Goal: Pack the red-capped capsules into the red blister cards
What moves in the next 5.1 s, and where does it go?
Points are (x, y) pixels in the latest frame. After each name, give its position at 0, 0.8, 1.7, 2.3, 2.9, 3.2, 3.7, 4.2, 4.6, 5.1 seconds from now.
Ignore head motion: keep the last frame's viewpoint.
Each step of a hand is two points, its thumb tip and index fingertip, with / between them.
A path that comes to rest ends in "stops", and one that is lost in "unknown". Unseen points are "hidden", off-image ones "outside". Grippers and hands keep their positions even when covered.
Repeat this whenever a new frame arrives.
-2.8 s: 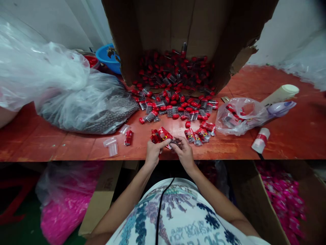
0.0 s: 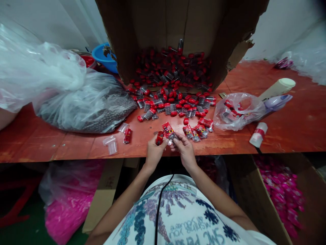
stack of red printed packaging sleeves: (159, 138) (157, 136) (159, 136) (147, 141) (144, 138) (141, 133) (129, 136) (137, 136) (143, 135) (144, 136)
red-capped capsule: (170, 133) (168, 136) (177, 135) hidden hidden hidden hidden hidden hidden hidden
red-capped capsule: (146, 116) (146, 116) (146, 116) (146, 116) (146, 116) (146, 116) (144, 118) (160, 135) (162, 139) (165, 140)
left hand: (169, 140)/(167, 136) (170, 139)/(166, 137) (168, 137)/(167, 137) (154, 142)/(151, 138) (153, 137)/(152, 135) (145, 134)/(146, 134) (137, 131)/(137, 133) (142, 130)/(144, 133) (149, 130)/(150, 135) (151, 130)/(151, 134)
right hand: (175, 140)/(175, 134) (171, 144)/(173, 134) (181, 139)/(182, 134) (170, 141)/(170, 138) (158, 136)/(159, 129) (150, 134)/(150, 128) (142, 120)/(145, 114) (161, 139)/(159, 128) (164, 145)/(161, 135) (167, 146)/(164, 136)

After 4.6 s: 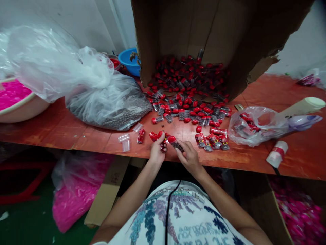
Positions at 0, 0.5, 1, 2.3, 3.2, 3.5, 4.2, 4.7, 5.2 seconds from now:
stack of red printed packaging sleeves: (158, 137) (159, 138) (159, 139) (159, 138) (164, 138) (169, 139) (171, 140) (168, 142) (148, 140)
red-capped capsule: (175, 144) (178, 144) (178, 144) (176, 148) (177, 146) (177, 145) (184, 141) hidden hidden
left hand: (165, 133)/(164, 138) (166, 133)/(166, 138) (167, 135)/(167, 139) (168, 135)/(167, 140) (177, 144)/(172, 144) (180, 145)/(174, 145) (180, 144)/(179, 143) (171, 141)/(173, 139) (154, 140)/(151, 139)
right hand: (178, 150)/(177, 139) (182, 151)/(180, 141) (181, 151)/(180, 140) (180, 155)/(176, 145) (181, 152)/(179, 144) (181, 150)/(182, 143) (192, 145)/(192, 142) (184, 143)/(183, 137) (162, 129)/(155, 125)

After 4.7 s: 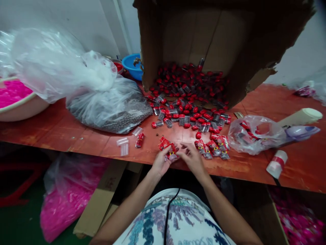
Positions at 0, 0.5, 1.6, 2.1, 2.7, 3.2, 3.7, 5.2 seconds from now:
stack of red printed packaging sleeves: (168, 148) (147, 144) (154, 145) (157, 144) (159, 142) (162, 143) (167, 143) (146, 143)
red-capped capsule: (157, 125) (157, 125) (170, 151) (171, 151) (173, 152) (173, 149) (177, 148) hidden
left hand: (171, 146)/(173, 144) (153, 145)/(151, 144) (161, 144)/(157, 143) (169, 149)/(163, 145) (170, 149)/(166, 144) (175, 150)/(170, 145) (178, 151)/(175, 148) (154, 140)/(152, 141)
right hand: (184, 150)/(182, 143) (162, 133)/(156, 129) (173, 157)/(171, 148) (176, 158)/(173, 149) (177, 157)/(174, 149) (179, 155)/(177, 148) (179, 155)/(179, 145) (167, 130)/(166, 125)

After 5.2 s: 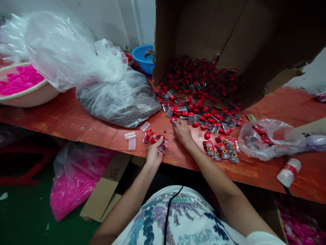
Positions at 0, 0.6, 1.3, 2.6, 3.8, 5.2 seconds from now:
stack of red printed packaging sleeves: (155, 140) (161, 141) (168, 142) (178, 140) (176, 146) (159, 138)
red-capped capsule: (175, 121) (178, 148) (182, 152) (190, 152) hidden hidden
left hand: (163, 137)/(161, 138) (167, 137)/(164, 138) (181, 149)/(176, 144) (189, 149)/(185, 144) (186, 147)/(183, 145) (167, 138)/(165, 137)
right hand: (176, 127)/(174, 122) (181, 154)/(180, 146) (186, 157)/(184, 149) (194, 157)/(192, 150) (186, 146)/(184, 143) (176, 128)/(171, 124)

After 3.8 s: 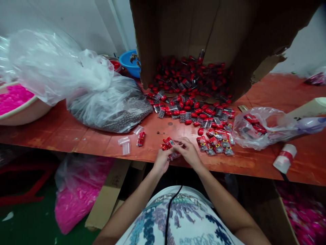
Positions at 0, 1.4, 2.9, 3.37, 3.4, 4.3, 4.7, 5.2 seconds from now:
stack of red printed packaging sleeves: (168, 146) (150, 140) (159, 145) (158, 143) (158, 143) (159, 141) (164, 143) (167, 143)
left hand: (177, 146)/(175, 144) (158, 139)/(156, 138) (162, 141)/(161, 141) (163, 140)/(162, 139) (163, 140)/(162, 139) (171, 145)/(166, 141) (176, 148)/(172, 144) (178, 149)/(175, 145)
right hand: (177, 145)/(175, 142) (167, 128)/(162, 125) (179, 149)/(178, 141) (182, 150)/(181, 142) (182, 149)/(182, 142) (178, 152)/(177, 145) (178, 151)/(178, 142) (181, 152)/(181, 146)

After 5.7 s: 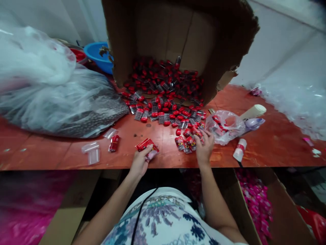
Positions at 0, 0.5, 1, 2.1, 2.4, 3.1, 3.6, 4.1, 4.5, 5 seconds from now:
stack of red printed packaging sleeves: (147, 147) (140, 147) (135, 148) (136, 149) (135, 146) (143, 149) (147, 149) (143, 149) (149, 147) (152, 151)
red-capped capsule: hidden hidden (175, 125) (153, 150) (153, 150) (154, 152) (156, 151) (182, 142) (169, 148) (170, 152)
left hand: (154, 146)/(153, 144) (148, 146)/(145, 143) (140, 143)/(138, 143) (146, 144)/(141, 145) (148, 147)/(143, 145) (155, 154)/(152, 149) (158, 153)/(155, 149) (153, 147)/(150, 143) (158, 146)/(157, 143) (160, 151)/(159, 149)
right hand: (194, 136)/(196, 131) (152, 147)/(145, 140) (175, 124)/(173, 122) (163, 151)/(162, 147) (163, 152)/(161, 148) (162, 153)/(160, 148) (162, 154)/(159, 149) (187, 140)/(186, 136) (173, 149)/(171, 143) (169, 153)/(166, 148)

